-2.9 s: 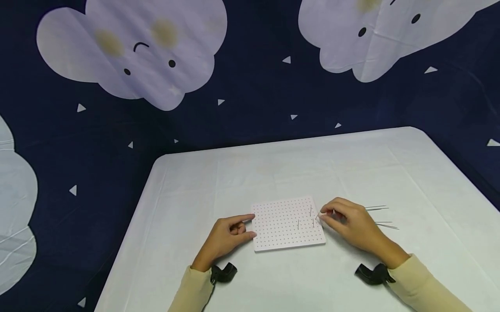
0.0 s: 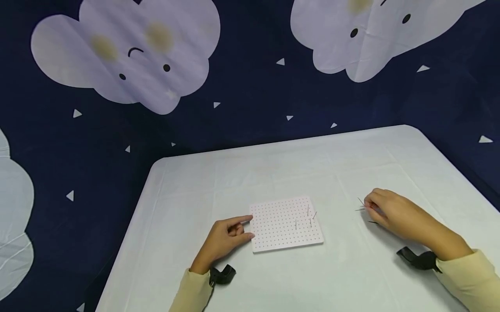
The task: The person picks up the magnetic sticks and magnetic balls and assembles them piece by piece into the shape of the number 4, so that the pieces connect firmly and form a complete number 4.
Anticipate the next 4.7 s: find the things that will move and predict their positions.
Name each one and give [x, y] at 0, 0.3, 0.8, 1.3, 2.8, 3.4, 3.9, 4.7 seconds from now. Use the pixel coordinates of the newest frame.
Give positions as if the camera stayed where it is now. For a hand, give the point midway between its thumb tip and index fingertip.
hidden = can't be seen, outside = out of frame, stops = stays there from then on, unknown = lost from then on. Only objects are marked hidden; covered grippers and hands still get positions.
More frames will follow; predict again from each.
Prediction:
thin metal stick: [362, 202] [344, 200] [324, 220] [314, 231] stops
right hand: [368, 211] [346, 210] [327, 223] [318, 236] [317, 239] [319, 240] [330, 229] [383, 209]

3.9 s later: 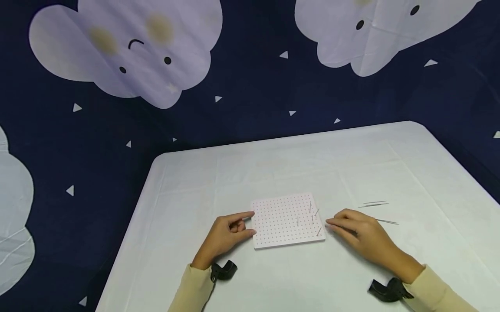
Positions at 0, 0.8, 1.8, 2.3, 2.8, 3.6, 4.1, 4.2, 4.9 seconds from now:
thin metal stick: [372, 205] [372, 205] [372, 205] [363, 203] [362, 198] [369, 190] [359, 192] [352, 193] [337, 197]
right hand: [332, 226] [387, 206] [389, 207] [382, 204] [381, 202] [382, 205] [365, 208] [359, 209] [342, 210]

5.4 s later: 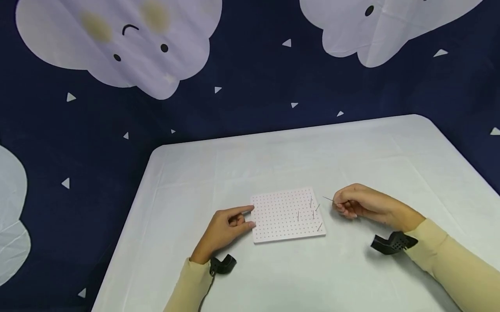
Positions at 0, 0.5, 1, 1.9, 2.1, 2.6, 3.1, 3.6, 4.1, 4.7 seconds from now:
thin metal stick: [328, 198] [315, 198] stops
right hand: [340, 206] [326, 201] [324, 201] [320, 197] [328, 197] [373, 206] [400, 215] [380, 201] [377, 202] [373, 196]

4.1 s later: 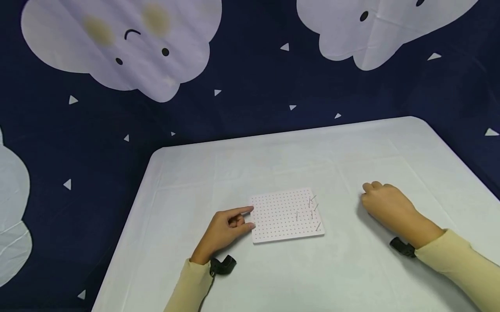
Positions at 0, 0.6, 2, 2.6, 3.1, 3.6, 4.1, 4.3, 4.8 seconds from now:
right hand: [375, 201] [370, 196] [322, 214] [322, 215] [321, 217] [328, 215] [383, 197] [384, 198] [379, 198]

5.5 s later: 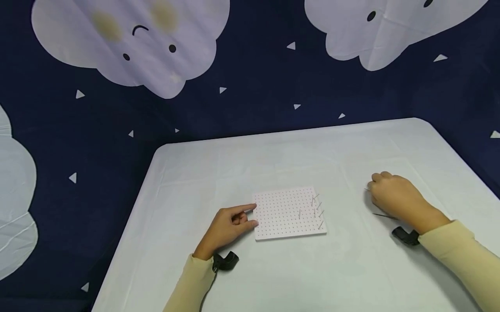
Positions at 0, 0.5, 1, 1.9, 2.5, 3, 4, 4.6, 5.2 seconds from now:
thin metal stick: [369, 187] [337, 178] [313, 185] stops
right hand: [378, 193] [339, 180] [317, 185] [316, 189] [315, 190] [315, 191] [383, 214] [393, 217] [387, 215]

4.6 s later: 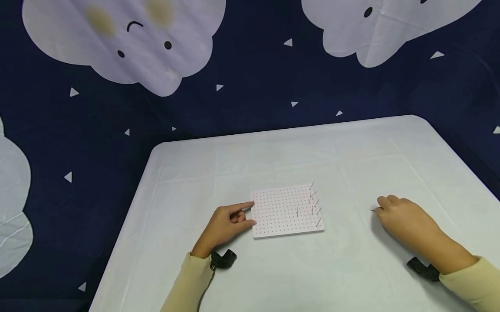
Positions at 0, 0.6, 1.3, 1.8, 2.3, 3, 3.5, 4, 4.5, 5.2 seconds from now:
thin metal stick: [374, 210] [372, 208] [368, 205] [360, 209] [336, 212] [322, 220] stops
right hand: [389, 214] [383, 212] [370, 207] [364, 211] [340, 214] [325, 222] [324, 223] [325, 224] [345, 212] [364, 217]

